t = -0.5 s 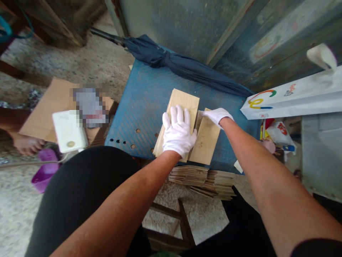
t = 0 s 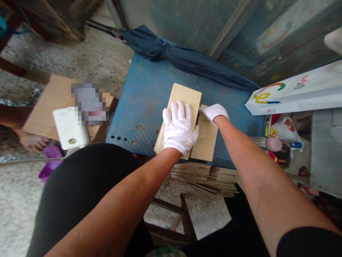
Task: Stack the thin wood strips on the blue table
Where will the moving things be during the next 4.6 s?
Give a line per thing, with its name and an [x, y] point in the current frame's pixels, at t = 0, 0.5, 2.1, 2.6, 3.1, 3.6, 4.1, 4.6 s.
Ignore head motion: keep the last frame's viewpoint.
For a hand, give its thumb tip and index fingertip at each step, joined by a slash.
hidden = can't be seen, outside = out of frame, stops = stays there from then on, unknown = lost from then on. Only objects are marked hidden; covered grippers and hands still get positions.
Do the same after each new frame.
thin wood strip with dark stain: hidden hidden [220, 197] [216, 159] [214, 136] [208, 136] [207, 135] [207, 133]
right hand: [196, 109]/[208, 111] [215, 116]/[218, 120] [209, 182]/[239, 172] unknown

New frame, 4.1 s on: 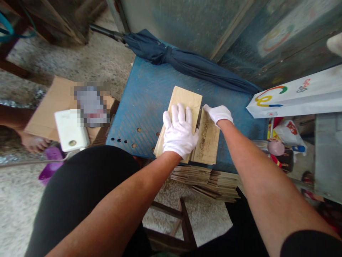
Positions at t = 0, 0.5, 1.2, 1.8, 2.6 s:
right hand: [203, 106]/[214, 111] [199, 141]/[220, 138] [194, 148]/[216, 143] [182, 183]/[211, 179] [182, 178]/[210, 176]

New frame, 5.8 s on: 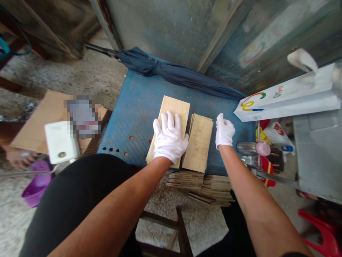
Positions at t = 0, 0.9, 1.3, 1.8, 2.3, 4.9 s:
right hand: [221, 113]/[215, 120] [185, 148]/[209, 140] [185, 149]/[209, 140] [185, 149]/[209, 140] [194, 148]/[212, 143] unknown

